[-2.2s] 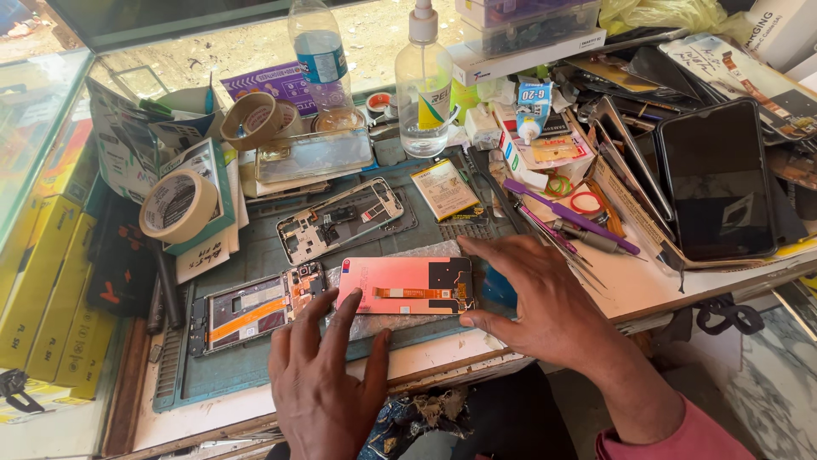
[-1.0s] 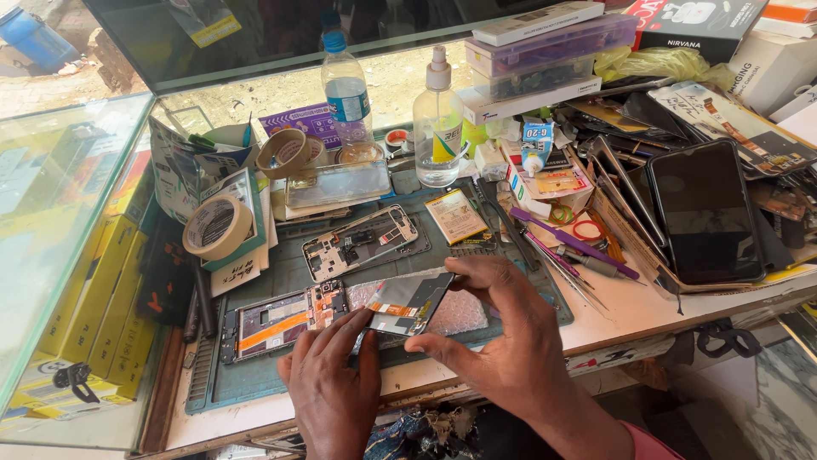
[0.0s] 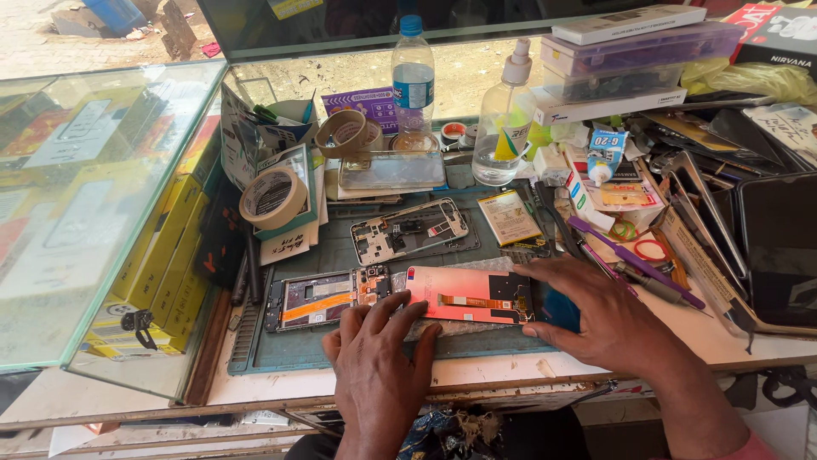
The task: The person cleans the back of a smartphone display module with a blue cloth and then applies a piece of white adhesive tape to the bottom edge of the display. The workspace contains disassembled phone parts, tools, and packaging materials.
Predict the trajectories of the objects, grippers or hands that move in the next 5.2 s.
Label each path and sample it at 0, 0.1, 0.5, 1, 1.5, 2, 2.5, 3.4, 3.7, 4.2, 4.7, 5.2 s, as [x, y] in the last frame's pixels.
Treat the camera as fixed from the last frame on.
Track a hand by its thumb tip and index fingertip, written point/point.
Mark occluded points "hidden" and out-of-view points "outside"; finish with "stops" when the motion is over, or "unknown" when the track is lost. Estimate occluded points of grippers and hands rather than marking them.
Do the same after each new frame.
cream masking tape roll: [273, 198] [273, 198] [279, 200] [333, 246] outside [478, 454] [471, 454] [468, 459] [471, 457] outside outside outside
left hand: [432, 333]/[416, 303] [434, 334]/[417, 301] [294, 228]/[282, 201] [332, 292]/[323, 272] outside outside outside outside outside outside outside outside
right hand: [527, 331]/[522, 265] [527, 333]/[522, 264] [538, 332]/[548, 272] [549, 324]/[561, 290] outside/[512, 442] outside outside outside outside outside outside outside

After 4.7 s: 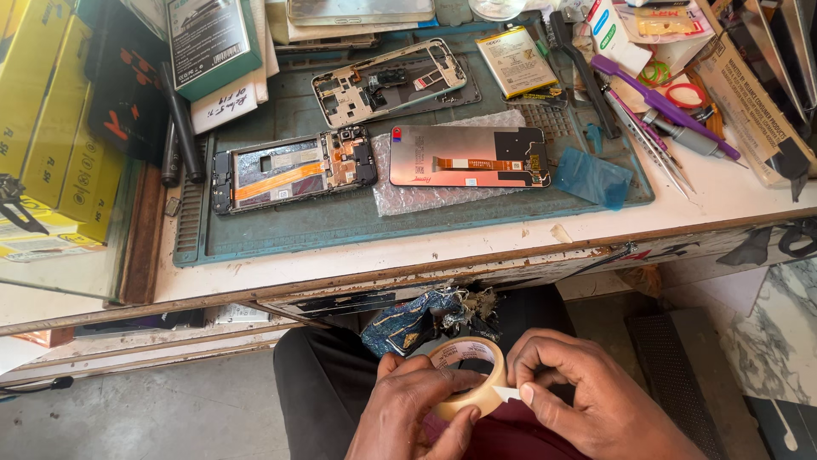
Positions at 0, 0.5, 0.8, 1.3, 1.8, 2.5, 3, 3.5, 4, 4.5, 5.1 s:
cream masking tape roll: [466, 378] [482, 411] [473, 417] [470, 410] [475, 410] [471, 398] [470, 389] [476, 419] stops
left hand: [474, 420]/[474, 382] [487, 415]/[480, 390] [474, 392]/[467, 393] [473, 398]/[465, 402] [473, 390]/[470, 400] [471, 382]/[468, 392] [470, 382]/[465, 378] [469, 384]/[466, 384] stops
right hand: [518, 393]/[529, 392] [505, 410]/[511, 391] [506, 402]/[506, 384] [489, 412]/[497, 398] [488, 411]/[494, 394] [490, 411]/[494, 397] [489, 409]/[496, 397] [493, 411]/[496, 398] [500, 420]/[504, 411] [500, 428]/[505, 414] [498, 439]/[503, 420]

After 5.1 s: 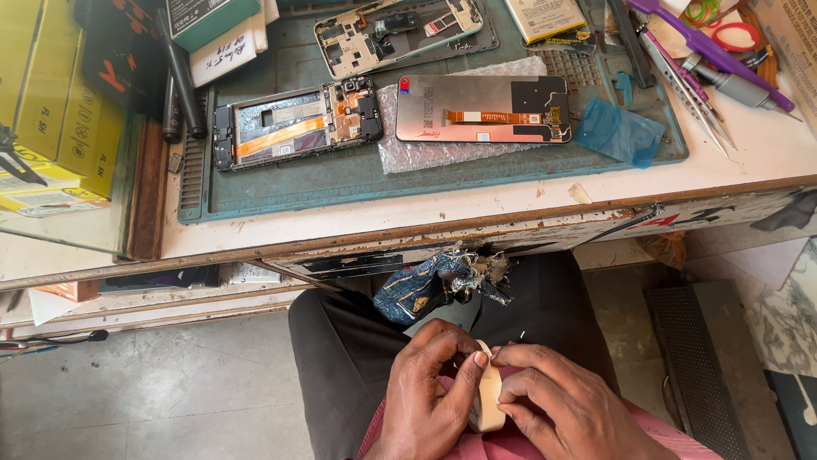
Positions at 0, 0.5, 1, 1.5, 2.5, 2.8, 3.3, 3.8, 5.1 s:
cream masking tape roll: [485, 388] [482, 385] [485, 384] [485, 385] [493, 376] [487, 362] [487, 362] [489, 355] [477, 353]
left hand: [481, 355]/[480, 357] [478, 352]/[476, 357] [483, 358]/[481, 361] [485, 361]/[483, 369] [490, 376]/[492, 361] [491, 394]/[500, 365] [514, 385]/[486, 340] [492, 381]/[481, 374] [493, 372]/[484, 360]
right hand: [506, 407]/[512, 389] [508, 413]/[513, 398] [509, 394]/[515, 383] [503, 378]/[501, 366] [515, 375]/[500, 358] [501, 393]/[495, 361] [510, 384]/[511, 372] [524, 352]/[519, 346] [526, 359]/[517, 355]

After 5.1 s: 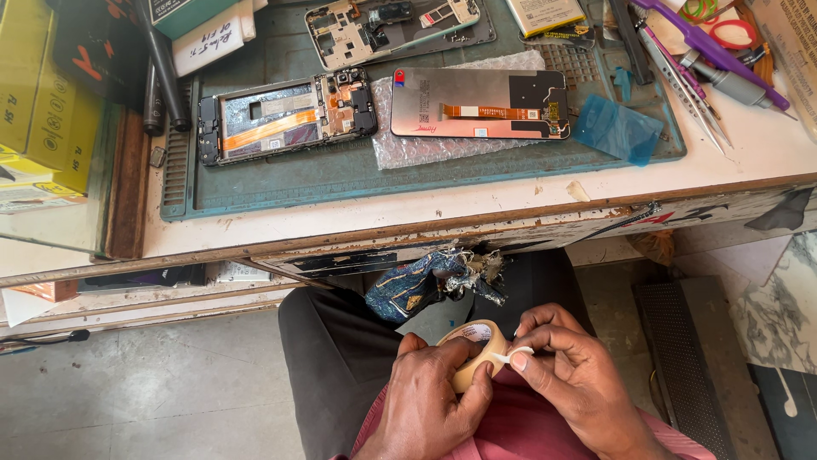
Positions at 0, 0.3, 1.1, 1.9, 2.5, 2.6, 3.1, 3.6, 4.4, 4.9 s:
cream masking tape roll: [472, 355] [474, 355] [474, 354] [478, 359] [466, 365] [458, 369] outside outside stops
small white piece of tape: [514, 354] [515, 347] [515, 355] [515, 365] [583, 319] [583, 314] [572, 310] [553, 298] [529, 323] [521, 335]
left hand: [488, 374]/[478, 362] [490, 380]/[479, 375] [486, 384]/[471, 380] [487, 394]/[467, 391] [462, 396]/[442, 388] [464, 396]/[438, 391] [278, 8]/outside [355, 84]/[342, 8] [534, 342]/[527, 303] [525, 341]/[517, 331]
right hand: [520, 360]/[511, 356] [520, 351]/[514, 346] [521, 359]/[516, 353] [523, 365]/[519, 358] [595, 320]/[584, 311] [595, 319]/[584, 308] [582, 315]/[571, 298] [574, 321]/[561, 302] [548, 344]/[535, 323] [532, 353]/[511, 336]

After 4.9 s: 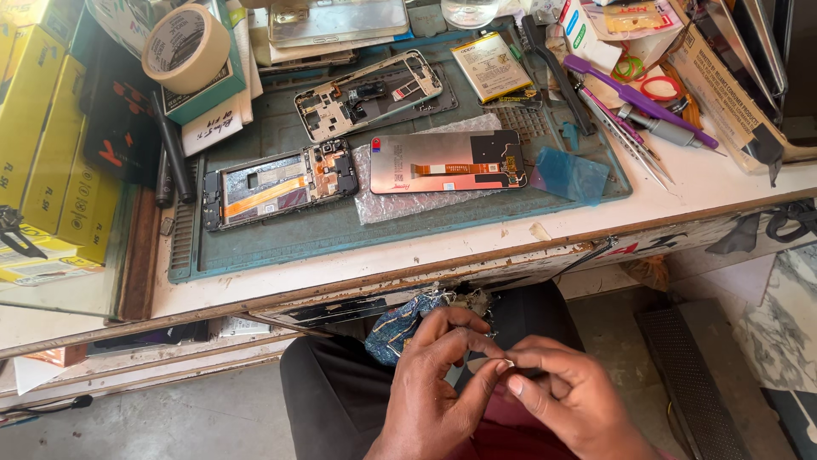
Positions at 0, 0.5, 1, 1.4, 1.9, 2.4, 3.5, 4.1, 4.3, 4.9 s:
small white piece of tape: [503, 364] [502, 375] [502, 390] [495, 400] [486, 414] [504, 411] [487, 383] [489, 386] stops
left hand: [502, 369]/[495, 359] [494, 381]/[491, 369] [489, 400]/[486, 391] [498, 428]/[497, 416] [511, 428]/[505, 419] [499, 411]/[500, 411] [489, 371]/[489, 374] [492, 377]/[490, 380] stops
right hand: [517, 382]/[497, 366] [525, 382]/[527, 360] [508, 399]/[519, 386] [498, 425]/[513, 411] [504, 420]/[516, 414] [511, 428]/[521, 411] [519, 384]/[536, 382] [524, 379]/[533, 378] [516, 384]/[524, 378] [522, 379]/[518, 371]

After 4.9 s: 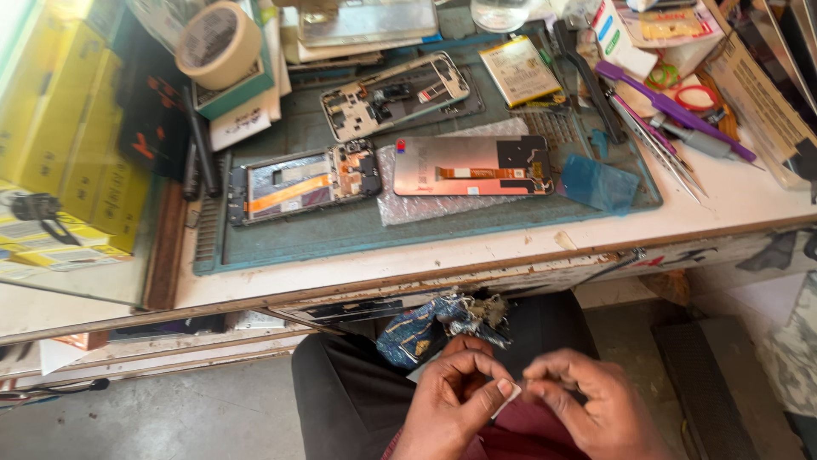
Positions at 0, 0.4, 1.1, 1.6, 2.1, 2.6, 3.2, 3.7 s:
pink-backed phone display module: [472, 166] [472, 166] [472, 166] [472, 166] [472, 166] [472, 166] [472, 166] [493, 168]
small white piece of tape: [507, 399] [507, 398] [506, 405] [511, 394] [502, 373] [522, 385] [555, 382] [580, 371]
left hand: [509, 386]/[506, 387] [509, 385]/[507, 387] [481, 361]/[477, 360] [503, 385]/[504, 398] [496, 381]/[492, 386] [514, 401]/[506, 396] [548, 379]/[527, 346] [505, 205]/[508, 129]
right hand: [537, 390]/[534, 381] [536, 393]/[547, 386] [530, 403]/[549, 368] [518, 411]/[545, 422] [555, 394]/[556, 395] [547, 397]/[538, 396] [573, 396]/[570, 391] [595, 385]/[591, 383]

